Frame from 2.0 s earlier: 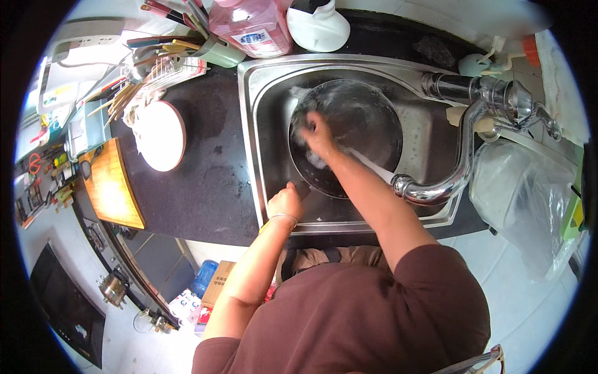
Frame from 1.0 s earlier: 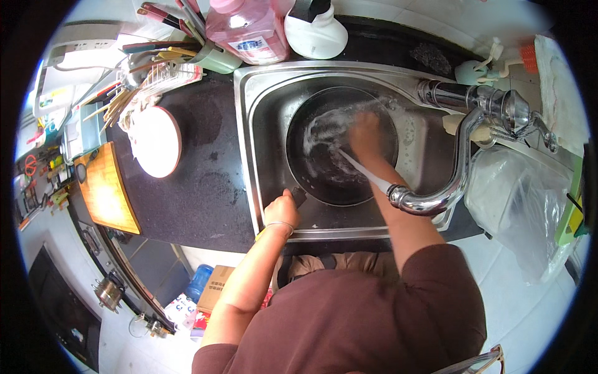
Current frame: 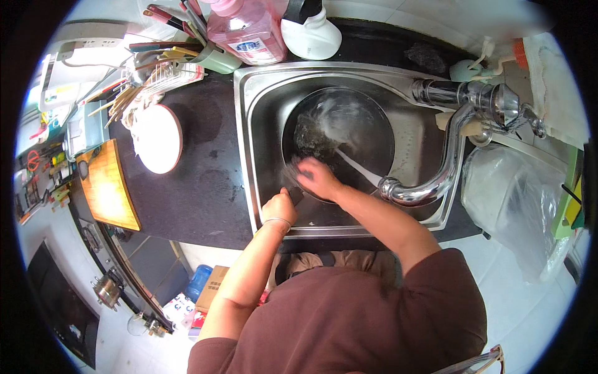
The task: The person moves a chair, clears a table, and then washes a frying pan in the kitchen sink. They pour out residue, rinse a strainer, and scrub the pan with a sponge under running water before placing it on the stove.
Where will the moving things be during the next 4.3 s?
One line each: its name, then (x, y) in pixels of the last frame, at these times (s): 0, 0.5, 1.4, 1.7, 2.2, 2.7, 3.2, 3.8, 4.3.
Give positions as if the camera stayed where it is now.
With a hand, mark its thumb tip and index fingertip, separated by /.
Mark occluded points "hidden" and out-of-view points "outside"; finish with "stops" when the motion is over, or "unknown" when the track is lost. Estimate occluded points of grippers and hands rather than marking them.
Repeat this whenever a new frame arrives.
black frying pan with orange handle: (338, 145) (338, 146) (339, 146) (339, 145) (337, 145) (338, 144) (337, 145) (338, 144) (356, 154)
gray steel wool scrubber: (294, 171) (307, 130) (352, 125) (350, 158) (368, 118) (291, 152) (326, 106) (321, 159) (413, 150)
left hand: (288, 205)/(284, 198) (285, 203)/(283, 198) (287, 204)/(286, 197) (287, 203)/(286, 197) (285, 201)/(284, 196) (284, 202)/(282, 196) (283, 202)/(282, 197) (288, 204)/(285, 197) (330, 213)/(321, 216)
right hand: (299, 179)/(298, 170) (314, 136)/(311, 122) (347, 134)/(344, 125) (348, 158)/(344, 152) (370, 130)/(367, 125) (294, 161)/(294, 150) (323, 126)/(322, 116) (328, 166)/(322, 159) (412, 151)/(415, 143)

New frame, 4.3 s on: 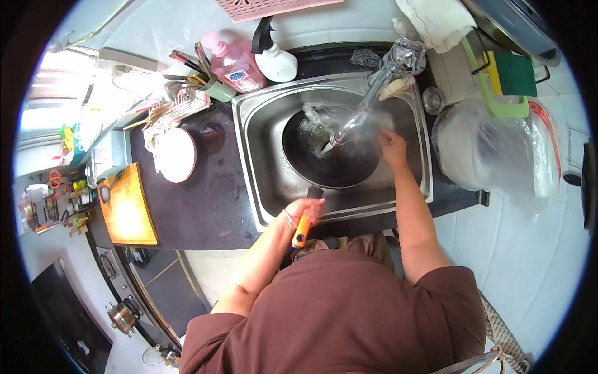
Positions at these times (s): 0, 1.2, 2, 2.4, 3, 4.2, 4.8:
black frying pan with orange handle: (331, 147) (295, 159) (314, 160) (314, 161) (293, 150) (294, 145) (277, 151)
gray steel wool scrubber: (381, 137) (347, 159) (322, 133) (278, 186) (323, 141) (286, 194) (316, 149)
left hand: (320, 200)/(313, 204) (288, 241)/(283, 240) (296, 253)/(286, 251) (302, 238)/(290, 237) (296, 238)/(289, 230) (283, 243)/(276, 229) (281, 251)/(276, 235)
right hand: (380, 137)/(382, 131) (351, 156)/(352, 145) (321, 144)/(323, 130) (291, 193)/(281, 179) (328, 130)/(338, 120) (294, 198)/(289, 186) (322, 153)/(322, 145)

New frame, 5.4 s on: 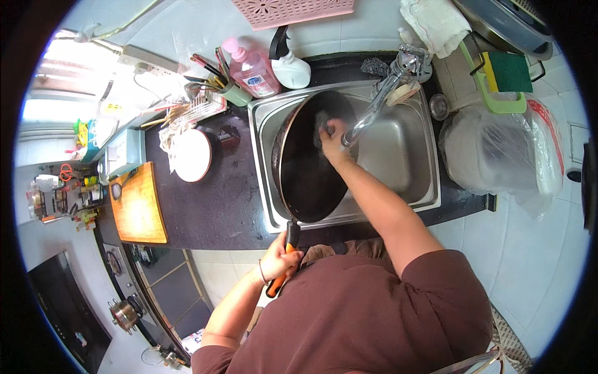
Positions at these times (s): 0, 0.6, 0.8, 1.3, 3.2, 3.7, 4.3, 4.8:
black frying pan with orange handle: (314, 157) (309, 163) (301, 156) (275, 160) (151, 319) (123, 304) (105, 285) (104, 281)
gray steel wool scrubber: (323, 124) (316, 129) (292, 194) (382, 170) hidden hidden hidden hidden
left hand: (301, 254)/(299, 234) (296, 255)/(292, 238) (292, 248)/(286, 234) (277, 254)/(266, 245) (199, 321)/(203, 322) (148, 306)/(150, 305) (119, 283)/(122, 285) (118, 279)/(120, 279)
right hand: (321, 134)/(326, 128) (308, 138)/(311, 129) (293, 194)/(289, 184) (372, 165)/(373, 162) (241, 169)/(245, 159) (146, 207)/(146, 204) (123, 235)/(122, 234) (134, 255)/(131, 254)

